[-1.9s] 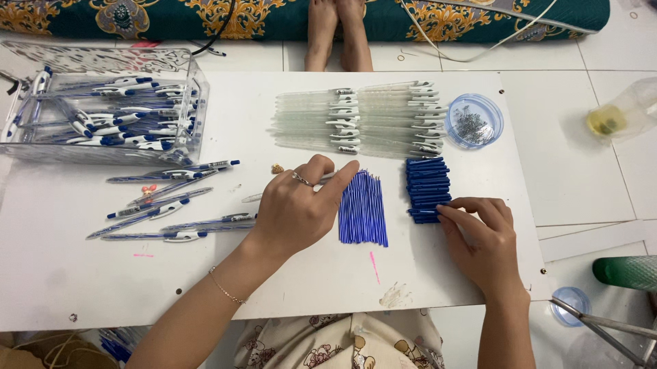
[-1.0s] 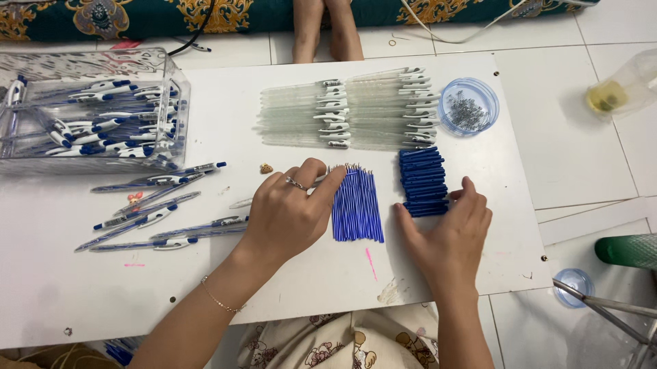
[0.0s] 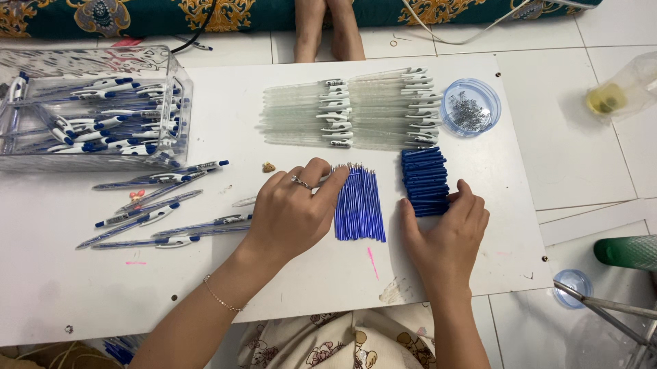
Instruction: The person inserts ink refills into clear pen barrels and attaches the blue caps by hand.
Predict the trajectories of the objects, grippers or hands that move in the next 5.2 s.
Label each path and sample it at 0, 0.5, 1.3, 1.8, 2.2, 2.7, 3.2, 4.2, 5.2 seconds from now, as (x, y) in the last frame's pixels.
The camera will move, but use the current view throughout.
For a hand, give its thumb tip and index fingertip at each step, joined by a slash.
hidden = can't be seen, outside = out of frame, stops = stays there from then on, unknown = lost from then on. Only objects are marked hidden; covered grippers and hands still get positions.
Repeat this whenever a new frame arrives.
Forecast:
clear pen barrel with white clip: (287, 192) (326, 202) (422, 123) (471, 104) (450, 100) (493, 91) (469, 93) (300, 141) (298, 145)
blue ink refill: hidden (298, 183) (375, 167) (363, 169) (349, 172) (342, 189) (339, 201) hidden hidden
left hand: (329, 183)/(346, 171) (286, 187)/(288, 172) (353, 186)/(371, 187) (350, 184)/(371, 188) (348, 187)/(362, 181) (342, 211)/(338, 180) (352, 211)/(338, 203) (352, 223)/(351, 203) (233, 221)/(237, 187)
right hand: (407, 200)/(458, 182) (340, 250)/(321, 194) (438, 100)/(422, 102) (484, 82)/(467, 94) (414, 103)/(413, 105) (481, 96)/(481, 93) (460, 98)/(458, 98) (311, 139)/(309, 137) (345, 126)/(337, 123)

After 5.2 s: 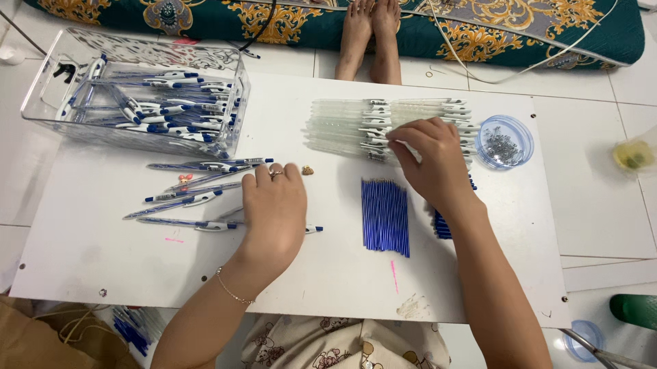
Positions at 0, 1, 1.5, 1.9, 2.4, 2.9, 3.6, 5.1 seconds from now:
clear pen barrel with white clip: (246, 208) (330, 175) (337, 177) (321, 179) (326, 183) (328, 184) (405, 194) (519, 132)
blue ink refill: hidden hidden hidden hidden hidden hidden (403, 192) (390, 198)
blue pen cap: hidden (377, 158) (382, 165) (446, 162) (456, 220) (457, 220) hidden hidden
left hand: (273, 215)/(281, 184) (362, 169)/(366, 160) (370, 175)/(385, 162) (359, 171)/(382, 157) (362, 183)/(389, 165) (363, 185)/(389, 168) (363, 182)/(351, 162) (384, 219)/(368, 233)
right hand: (393, 142)/(387, 137) (385, 156)/(378, 158) (385, 158)/(387, 178) (467, 171)/(469, 162) (472, 224)/(467, 218) (474, 226)/(468, 218) (432, 224)/(434, 194) (480, 125)/(482, 129)

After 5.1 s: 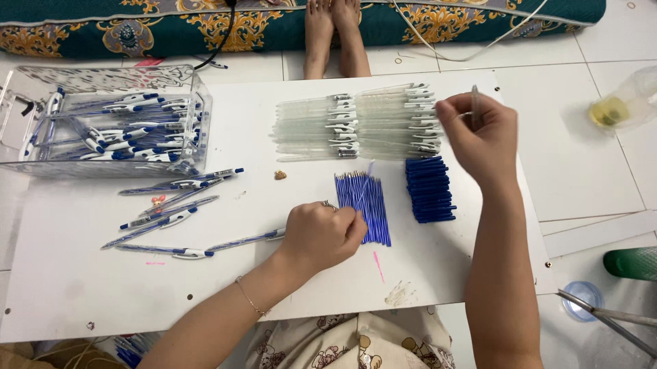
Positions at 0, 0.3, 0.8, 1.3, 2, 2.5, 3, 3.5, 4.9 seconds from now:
clear pen barrel with white clip: (475, 109) (493, 108) (470, 101) (447, 108) (314, 153) stops
blue ink refill: (361, 192) (355, 207) (352, 209) hidden hidden hidden hidden hidden hidden
clear pen barrel with white clip: (254, 240) (254, 240) (254, 240) (254, 240) (254, 240) (246, 227) (299, 192) (314, 176) (338, 200)
blue pen cap: hidden hidden hidden hidden hidden (297, 204) (357, 165) (360, 161) (393, 186)
left hand: (357, 213)/(345, 229) (354, 221)/(344, 232) (357, 226)/(347, 229) (366, 225)/(346, 233) (328, 216)/(319, 218) (257, 230)/(252, 221) (326, 180)/(323, 176) (331, 171)/(329, 171) (348, 195)/(383, 185)
right hand: (438, 107)/(441, 110) (468, 113)/(481, 108) (471, 105)/(473, 101) (453, 114)/(435, 108) (305, 128)/(303, 125) (315, 126)/(309, 122) (353, 162)/(351, 154) (358, 153)/(363, 165) (396, 185)/(394, 186)

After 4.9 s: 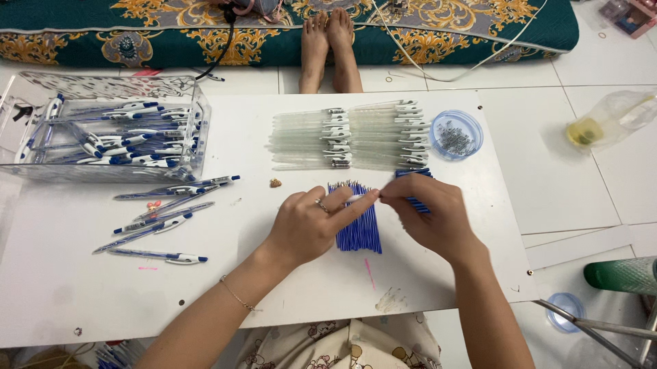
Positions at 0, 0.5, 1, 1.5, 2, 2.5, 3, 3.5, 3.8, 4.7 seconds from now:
clear pen barrel with white clip: (334, 203) (324, 208) (322, 206) (410, 224) (470, 176) (436, 180) (496, 105) (466, 122) (455, 136) (306, 165)
blue ink refill: hidden hidden hidden (404, 223) (393, 212) (390, 206) (377, 201) (352, 215) (348, 214) hidden
blue pen cap: (384, 195) (417, 211) (418, 207) hidden hidden hidden hidden hidden hidden hidden
left hand: (341, 202)/(375, 193) (341, 204)/(368, 197) (347, 206)/(355, 203) (353, 221)/(364, 214) (366, 227)/(379, 226) (372, 227)/(380, 225) (366, 229)/(371, 223) (356, 236)/(363, 235) (346, 234)/(352, 229) (368, 241)/(375, 213)
right hand: (387, 194)/(385, 195) (434, 211)/(427, 207) (436, 213)/(428, 205) (428, 236)/(420, 219) (516, 159)/(490, 159) (409, 187)/(409, 180) (467, 113)/(475, 107) (462, 129)/(465, 121) (449, 144)/(441, 131) (317, 153)/(315, 155)

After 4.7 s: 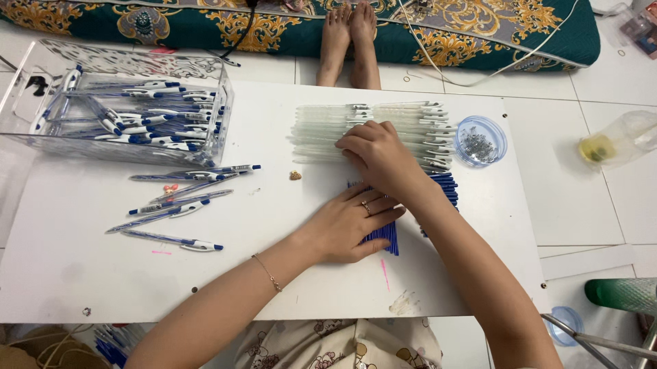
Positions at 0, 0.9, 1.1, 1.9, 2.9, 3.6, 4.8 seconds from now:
clear pen with white clip: (215, 171) (215, 171) (215, 171) (215, 171) (215, 171) (215, 171) (293, 160)
left hand: (391, 241)/(398, 213) (389, 257)/(399, 222) (386, 261)/(393, 224) (392, 254)/(404, 241) (403, 257)/(403, 240) (322, 173)/(333, 153) (317, 164)/(320, 157)
right hand: (344, 148)/(342, 149) (398, 152)/(395, 149) (374, 177)/(361, 175) (377, 166)/(347, 178) (379, 164)/(349, 179) (477, 138)/(423, 143) (378, 187)/(376, 165)

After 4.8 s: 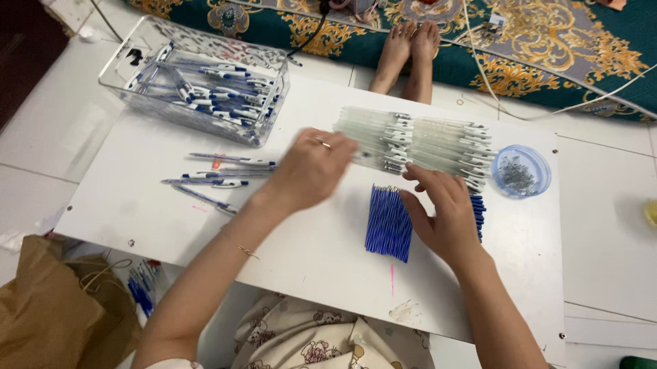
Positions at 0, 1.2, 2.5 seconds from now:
clear pen with white clip: (328, 149) (346, 159) (347, 169)
blue pen cap: hidden (437, 177) (457, 252)
left hand: (349, 157)/(354, 151) (370, 160)/(393, 162) (368, 171)/(401, 172)
right hand: (402, 189)/(404, 167) (453, 188)/(460, 187) (467, 255)/(488, 236)

